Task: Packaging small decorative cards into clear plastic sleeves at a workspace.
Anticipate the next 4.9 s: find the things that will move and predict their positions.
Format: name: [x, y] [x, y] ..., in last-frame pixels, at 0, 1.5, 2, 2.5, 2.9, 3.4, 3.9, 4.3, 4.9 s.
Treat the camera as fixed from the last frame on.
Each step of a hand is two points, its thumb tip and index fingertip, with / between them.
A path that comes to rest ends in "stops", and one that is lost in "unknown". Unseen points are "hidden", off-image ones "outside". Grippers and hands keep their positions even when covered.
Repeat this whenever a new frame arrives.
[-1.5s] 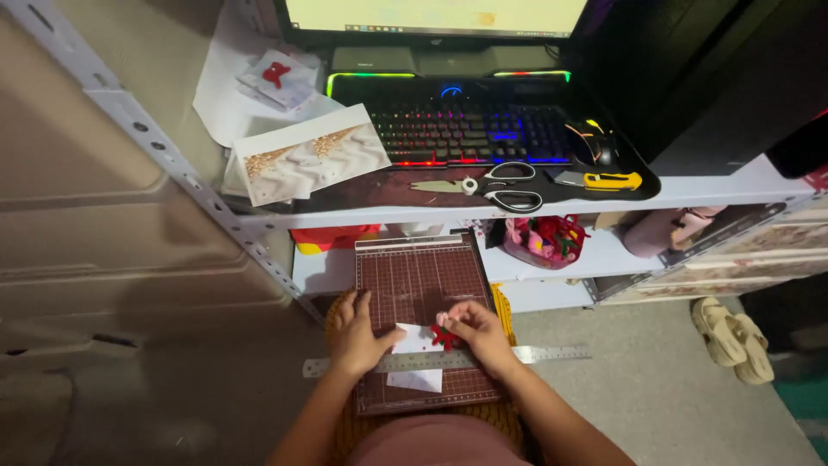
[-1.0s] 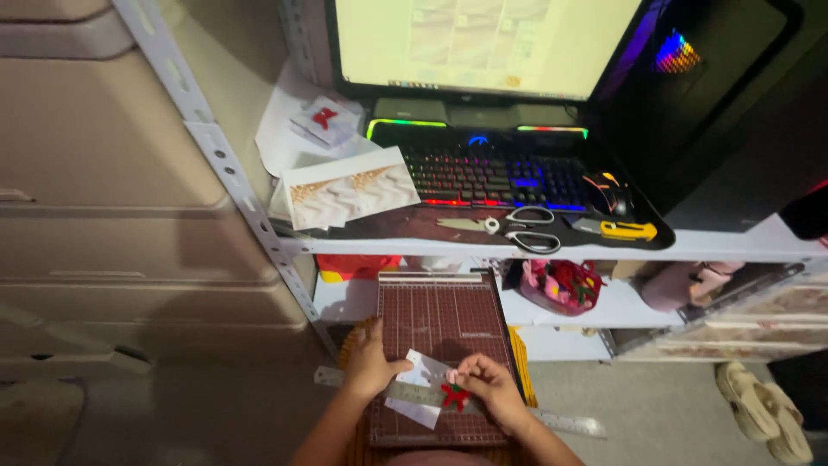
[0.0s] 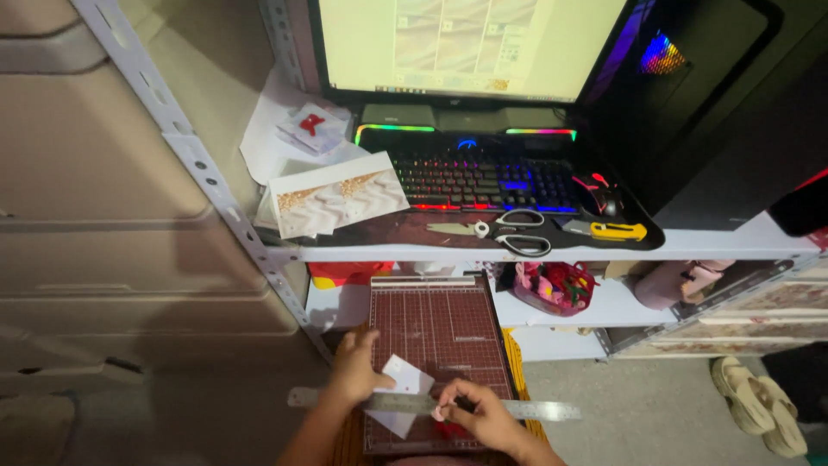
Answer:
small pastel backing card: [399, 395] [420, 333] [428, 332] [443, 349] [447, 356] [453, 356] [451, 365] [471, 378] [481, 401]
pink tulip keychain with red bow: [445, 422] hidden hidden [480, 357] [473, 347] [460, 354] [453, 352] [446, 363] [447, 375]
steel ruler: [433, 405] [439, 424] stops
left hand: [393, 386]/[377, 333] [402, 332]/[397, 292] [411, 329]/[399, 303] [441, 349]/[435, 319] [442, 350]/[444, 319] [448, 347]/[460, 318] [447, 351]/[451, 342] [446, 342]/[464, 351] [458, 365]/[472, 372]

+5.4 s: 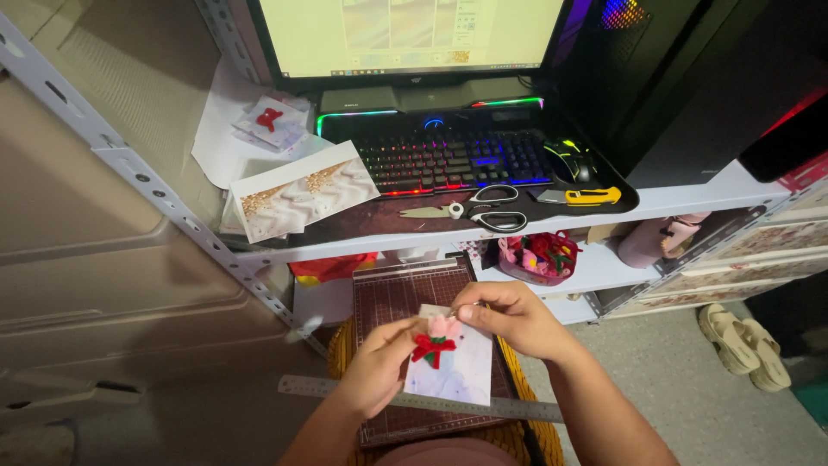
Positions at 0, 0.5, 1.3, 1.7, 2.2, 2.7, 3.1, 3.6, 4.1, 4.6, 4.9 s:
small pastel backing card: [452, 356] [455, 346] [444, 335] [451, 337] [468, 357] [475, 355] [474, 355] [459, 348] [464, 372] stops
pink tulip keychain with red bow: [437, 340] [526, 337] [503, 346] [495, 350] [455, 340] [457, 341] [458, 339] [471, 336] [470, 364] [463, 359] [463, 353]
left hand: [427, 327]/[449, 328] [453, 365]/[458, 333] [439, 354]/[443, 320] [442, 356]/[446, 321] [449, 343]/[461, 329] [454, 348]/[466, 326] [453, 347]/[463, 327] [448, 357]/[456, 325] [480, 368]/[476, 348] [472, 364]/[463, 349] [461, 346]/[473, 337]
right hand: [461, 312]/[454, 317] [518, 323]/[497, 314] [492, 321]/[481, 319] [500, 317]/[483, 322] [475, 318]/[487, 334] [475, 314]/[473, 324] [476, 311]/[476, 323] [494, 312]/[484, 321] [469, 323]/[465, 338] [468, 323]/[456, 331] [465, 323]/[451, 324]

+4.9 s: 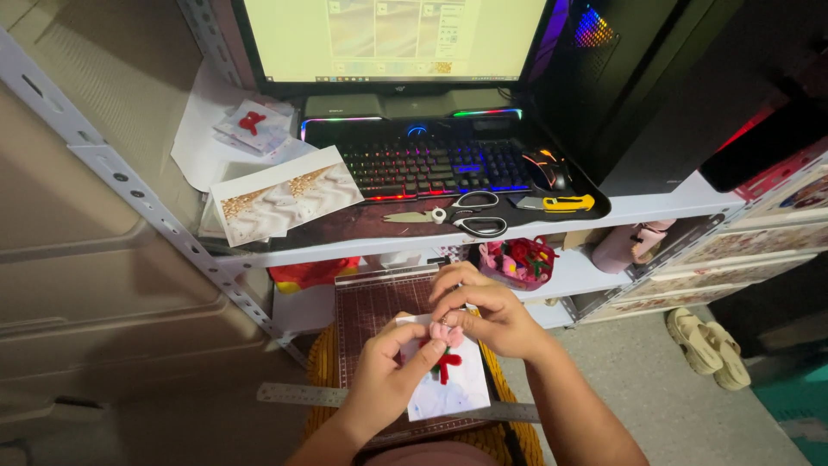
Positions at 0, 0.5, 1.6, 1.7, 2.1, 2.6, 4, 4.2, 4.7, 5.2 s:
small pastel backing card: [444, 366] [441, 350] [431, 354] [431, 354] [436, 359] [437, 361] [436, 366] [434, 366] [433, 360] [428, 358]
pink tulip keychain with red bow: [445, 348] [440, 337] [452, 364] [455, 363] [460, 367] [458, 366] [462, 368] [460, 368] [456, 368] [450, 364]
left hand: [444, 342]/[455, 333] [432, 348]/[442, 318] [435, 349]/[442, 316] [436, 347]/[443, 315] [440, 350]/[448, 316] [443, 347]/[451, 315] [452, 356]/[450, 311] [456, 357]/[449, 311] [449, 350]/[432, 295] [440, 345]/[431, 300]
right hand: [447, 318]/[434, 319] [443, 308]/[430, 308] [462, 335]/[458, 337] [460, 338]/[454, 338] [464, 335]/[458, 337] [464, 338]/[458, 339] [459, 334]/[452, 330] [460, 333]/[452, 329] [460, 336]/[451, 327] [452, 329]/[444, 318]

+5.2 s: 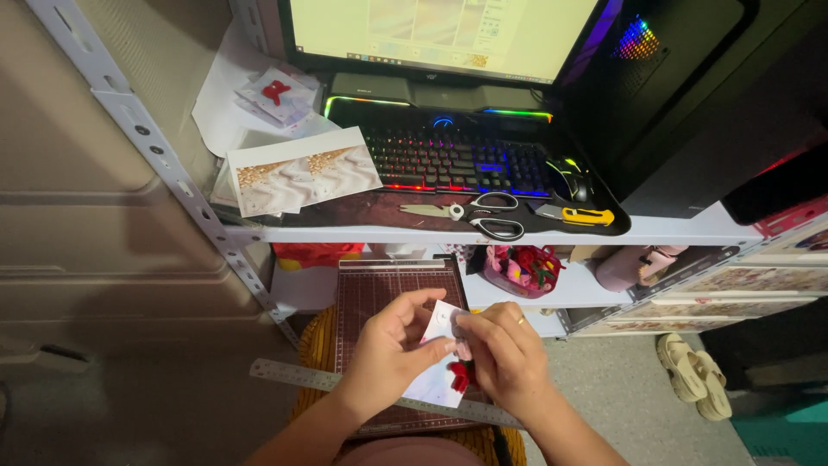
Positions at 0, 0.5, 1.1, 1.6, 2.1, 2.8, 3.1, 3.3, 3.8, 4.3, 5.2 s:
pink tulip keychain with red bow: [462, 364] [463, 363] [462, 375] [453, 366] [443, 368] [431, 375] [436, 372] [445, 373] stops
left hand: [451, 343]/[446, 296] [446, 345]/[440, 283] [441, 349]/[440, 291] [439, 340]/[438, 306] [439, 338]/[443, 308] [427, 326]/[445, 327] [429, 327]/[448, 323] [416, 316]/[435, 317] [427, 343]/[435, 319] [428, 338]/[435, 322] [437, 349]/[436, 333]
right hand: [468, 328]/[461, 317] [465, 327]/[461, 318] [462, 336]/[452, 333] [465, 323]/[458, 311] [457, 314]/[453, 321] [448, 331]/[452, 329] [447, 335]/[446, 330] [449, 328]/[451, 323] stops

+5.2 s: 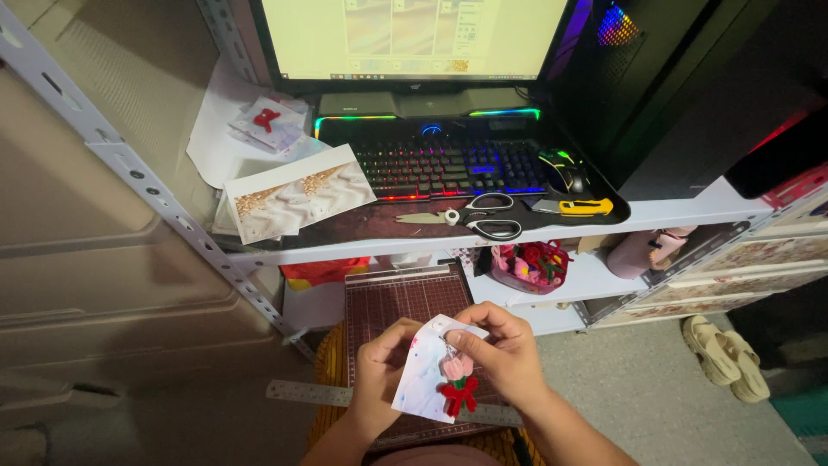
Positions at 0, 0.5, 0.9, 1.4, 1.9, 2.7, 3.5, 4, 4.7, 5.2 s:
small pastel backing card: [437, 369] [431, 370] [432, 374] [433, 366] [425, 378] [434, 359] [439, 345] [440, 356] [433, 373] [434, 373]
pink tulip keychain with red bow: [457, 381] [453, 383] [455, 384] [457, 378] [448, 388] [452, 374] [450, 349] [456, 351] [452, 371] [459, 367]
left hand: [440, 357]/[438, 341] [443, 356]/[440, 341] [452, 360]/[445, 335] [437, 354]/[434, 336] [434, 349]/[429, 332] [406, 337]/[413, 315] [427, 333]/[433, 324] [432, 346]/[441, 321] [441, 354]/[432, 344] [432, 347]/[433, 337]
right hand: [451, 336]/[455, 331] [451, 341]/[453, 335] [451, 343]/[453, 335] [454, 339]/[455, 334] [448, 346]/[448, 342] [447, 335]/[452, 330] [443, 343]/[450, 326] [454, 341]/[456, 328] [456, 350]/[455, 336] [455, 332]/[448, 309]

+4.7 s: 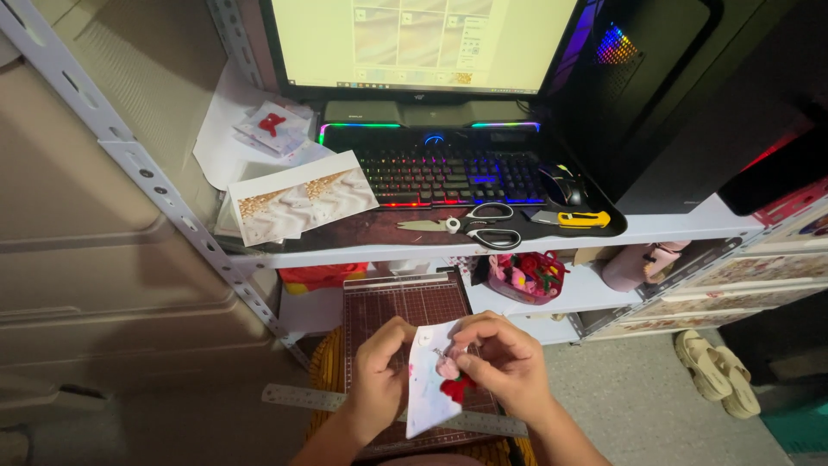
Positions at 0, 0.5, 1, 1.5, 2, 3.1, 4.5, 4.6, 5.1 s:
small pastel backing card: [435, 377] [435, 377] [437, 388] [437, 392] [433, 344] [437, 320] [440, 327] [437, 325] [443, 329]
pink tulip keychain with red bow: [453, 375] [460, 372] [464, 380] [465, 384] [454, 355] [420, 335] [432, 339] [429, 339] [436, 337]
left hand: [443, 358]/[434, 348] [435, 351]/[435, 341] [438, 359]/[433, 349] [428, 345]/[430, 342] [400, 331]/[407, 313] [435, 336]/[429, 327] [453, 359]/[422, 321] [444, 347]/[430, 318] [434, 342]/[429, 324]
right hand: [457, 354]/[457, 341] [456, 337]/[450, 314] [457, 343]/[451, 341] [457, 343]/[452, 336] [461, 323]/[455, 312] [461, 326]/[453, 307] [460, 306]/[452, 294] stops

